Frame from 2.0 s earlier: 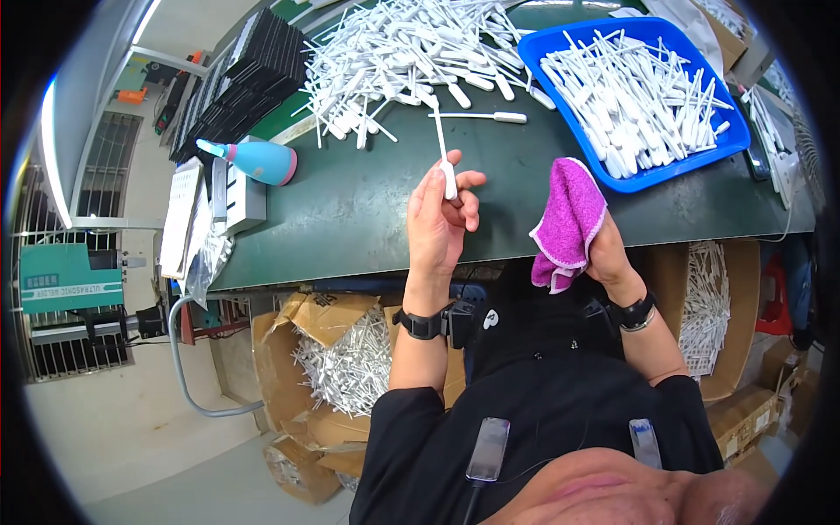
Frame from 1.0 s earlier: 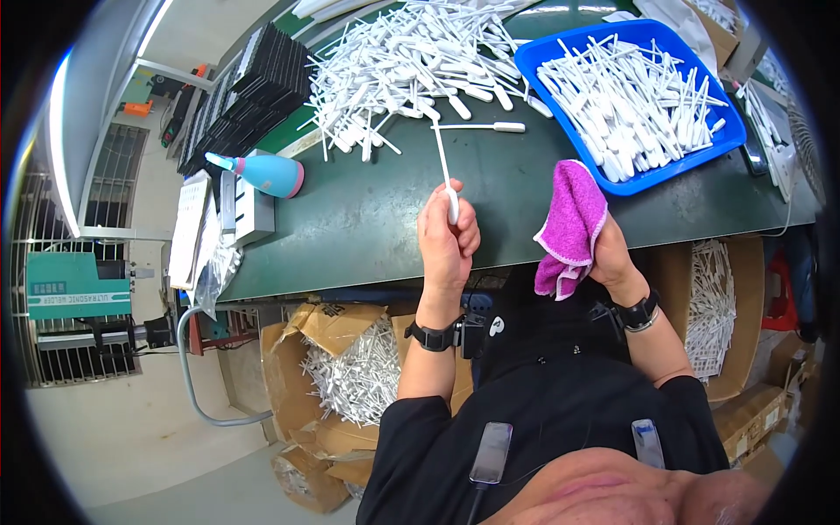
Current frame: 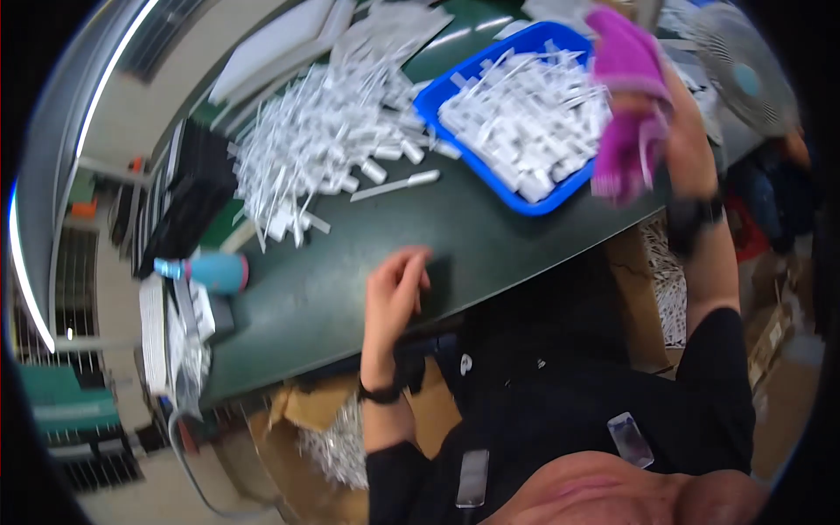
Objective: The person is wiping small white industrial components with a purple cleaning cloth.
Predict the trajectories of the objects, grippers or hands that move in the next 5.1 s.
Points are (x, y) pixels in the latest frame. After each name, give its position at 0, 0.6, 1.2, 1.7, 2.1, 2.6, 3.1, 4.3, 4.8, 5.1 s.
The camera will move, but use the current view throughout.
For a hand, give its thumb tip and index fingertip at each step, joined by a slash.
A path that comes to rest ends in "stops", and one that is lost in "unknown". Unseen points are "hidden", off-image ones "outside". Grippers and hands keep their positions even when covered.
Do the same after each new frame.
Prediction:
purple cleaning cloth: (627, 98) (517, 283) (476, 249) (478, 251) (465, 228) (458, 247) (483, 267) (497, 252) (491, 246) (466, 240)
white plastic stem component: (399, 185) (386, 212) (366, 237) (362, 242) (471, 272) (468, 199) (429, 188) hidden hidden hidden
white plastic stem component: hidden hidden hidden hidden hidden hidden hidden (374, 238) (365, 252) (473, 277)
left hand: (416, 259)/(425, 256) (402, 223)/(399, 216) (370, 260)/(371, 238) (363, 267)/(360, 250) (465, 281)/(475, 289) (472, 273)/(461, 280) (391, 146)/(415, 162) (361, 259)/(382, 272) (360, 277)/(381, 288) (464, 281)/(476, 303)
right hand: (645, 55)/(612, 51) (517, 228)/(487, 244) (482, 204)/(447, 212) (497, 199)/(459, 209) (483, 180)/(451, 196) (466, 222)/(446, 231) (471, 241)/(462, 258) (501, 211)/(479, 219) (508, 196)/(481, 202) (488, 186)/(465, 194)

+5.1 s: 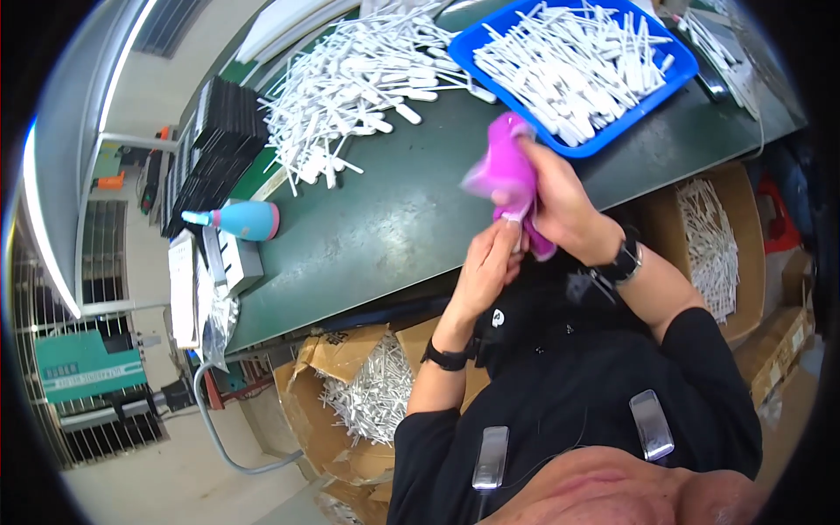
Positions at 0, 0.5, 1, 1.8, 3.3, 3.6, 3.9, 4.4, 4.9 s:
purple cleaning cloth: (507, 177) (499, 191) (505, 216) (514, 206) (504, 199) (500, 179) (526, 196) (515, 208) (528, 203)
white plastic stem component: (512, 217) (501, 134) (458, 147) hidden hidden hidden hidden hidden hidden
white plastic stem component: (400, 108) (400, 108) hidden hidden (525, 244) (523, 192) (518, 141) (457, 148) hidden
left hand: (502, 221)/(513, 245) (506, 222)/(496, 230) (428, 112)/(448, 120) (438, 98)/(410, 118) (522, 246)/(532, 256) (528, 223)/(536, 242) (522, 211)/(514, 210) (423, 107)/(444, 118) (475, 48)/(477, 64)
right hand: (530, 125)/(506, 130) (500, 171)/(484, 176) (497, 185)/(483, 202) (513, 173)/(497, 190) (531, 157)/(503, 161) (531, 154)/(506, 156) (527, 171)/(509, 174) (511, 180)/(504, 180) (527, 169)/(515, 185)

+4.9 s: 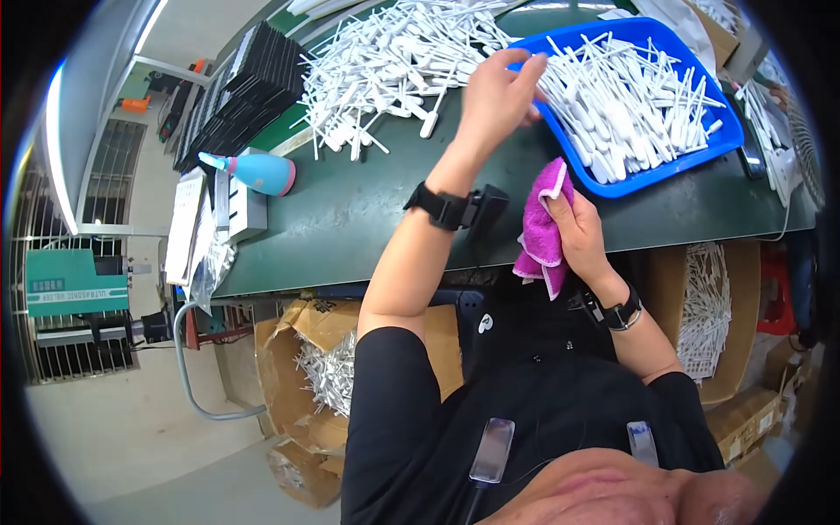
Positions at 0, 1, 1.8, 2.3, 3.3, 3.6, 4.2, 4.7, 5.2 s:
purple cleaning cloth: (543, 226) (547, 224) (519, 207) (534, 249) (535, 237) (537, 232) (537, 230) (537, 229) (559, 188)
white plastic stem component: (434, 110) (437, 157) (530, 156) (515, 182) hidden hidden hidden hidden hidden
white plastic stem component: hidden hidden hidden hidden hidden (408, 151) (428, 166) (425, 167) (550, 250)
left hand: (530, 59)/(528, 75) (431, 178)/(448, 183) (526, 244)/(517, 253) (506, 163)/(520, 178) (356, 137)/(344, 149) (404, 171)/(403, 184) (428, 190)/(442, 169) (426, 194)/(433, 174) (542, 266)/(550, 275)
right hand: (551, 192)/(535, 204) (565, 179)/(542, 182) (529, 194)/(513, 187) (529, 207)/(510, 219) (538, 201)/(520, 206) (543, 198)/(524, 204) unknown

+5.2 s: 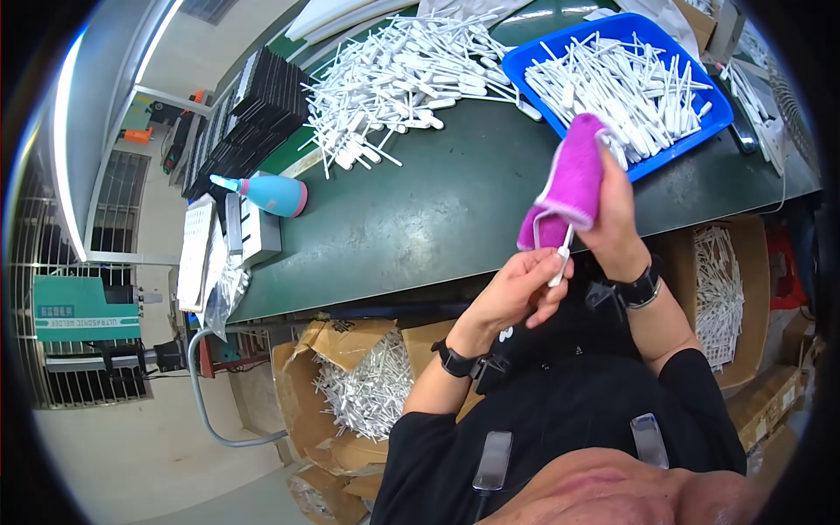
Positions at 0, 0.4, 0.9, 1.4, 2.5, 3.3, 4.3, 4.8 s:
purple cleaning cloth: (568, 184) (550, 211) (547, 231) (553, 225) (566, 206) (556, 213) stops
white plastic stem component: (566, 244) (553, 149) (512, 150) hidden hidden hidden hidden hidden
white plastic stem component: hidden hidden hidden hidden (421, 198) (462, 172) (453, 172) (452, 175)
left hand: (559, 260)/(567, 269) (539, 233)/(535, 235) (483, 105)/(502, 121) (491, 80)/(486, 96) (422, 219)/(408, 218) (450, 191)/(455, 184) (431, 195)/(449, 196) (429, 200)/(447, 198)
right hand: (592, 152)/(563, 152) (560, 176)/(540, 176) (541, 199)/(531, 202) (564, 186)/(544, 188) (600, 165)/(554, 160) (582, 166)/(545, 166) (576, 171)/(540, 176) (577, 172)/(541, 173)

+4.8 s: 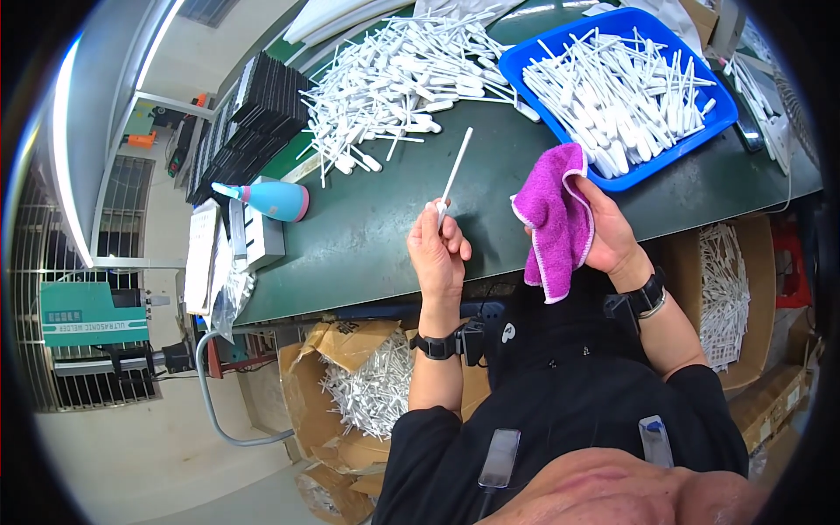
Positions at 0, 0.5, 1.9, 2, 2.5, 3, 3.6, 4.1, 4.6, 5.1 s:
purple cleaning cloth: (554, 218) (567, 190) (561, 224) (558, 223) (560, 222) (561, 221) (557, 212) (536, 193) (537, 243) (564, 230)
white plastic stem component: (451, 180) (557, 235) hidden hidden hidden hidden hidden hidden hidden hidden
white plastic stem component: hidden hidden hidden hidden (389, 171) (438, 155) (448, 172) (479, 172) (518, 173) hidden
left hand: (428, 206)/(447, 203) (544, 260)/(547, 282) (451, 93)/(446, 111) (391, 127)/(378, 143) (400, 186)/(403, 196) (428, 182)/(448, 182) (442, 198)/(460, 197) (543, 241)/(551, 258) (513, 171)/(521, 176) (528, 30)/(548, 47)
right hand: (578, 174)/(542, 177) (588, 150)/(576, 164) (572, 189)/(554, 184) (569, 188)/(551, 183) (572, 187)/(553, 182) (573, 187)/(556, 180) (585, 170)/(558, 165) (567, 161)/(542, 162) (536, 213)/(519, 217) (571, 191)/(553, 194)

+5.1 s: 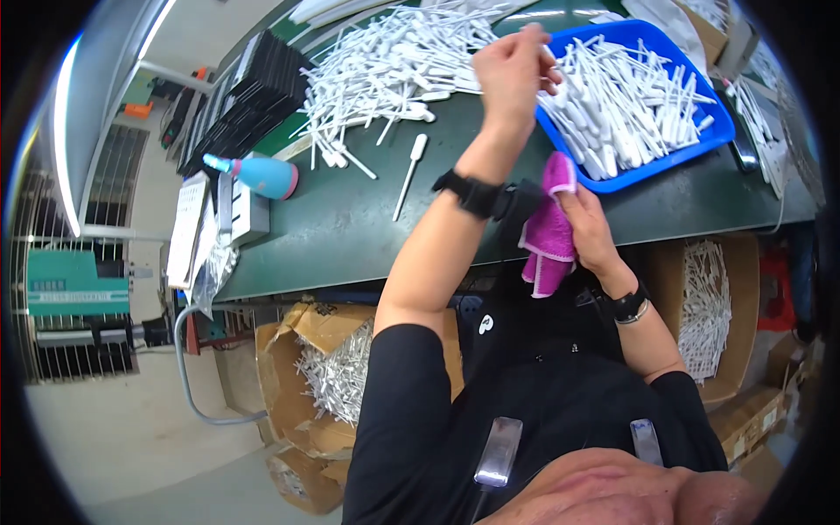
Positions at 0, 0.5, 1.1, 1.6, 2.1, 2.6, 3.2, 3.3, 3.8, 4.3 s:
purple cleaning cloth: (550, 226) (549, 223) (549, 223) (551, 217) (565, 201) (515, 195) (538, 209) (540, 210) (537, 213) (541, 224)
white plastic stem component: (409, 172) (417, 150) (448, 155) (451, 160) (541, 233) (542, 183) (542, 180) (541, 180) (535, 176) (554, 147)
left hand: (534, 28)/(553, 47) (428, 138)/(410, 136) (452, 172)/(454, 157) (455, 183)/(463, 167) (523, 232)/(521, 238) (534, 230)/(525, 228) (518, 204)/(533, 222) (517, 203)/(534, 222) (508, 201)/(529, 218) (529, 239)/(529, 259)
right hand: (560, 189)/(542, 190) (560, 187)/(542, 185) (561, 191)/(544, 188) (578, 176)/(552, 172) (586, 144)/(579, 163) (546, 177)/(527, 173) (554, 182)/(536, 200) (555, 183)/(534, 197) (554, 182)/(528, 190) (543, 180)/(525, 194)

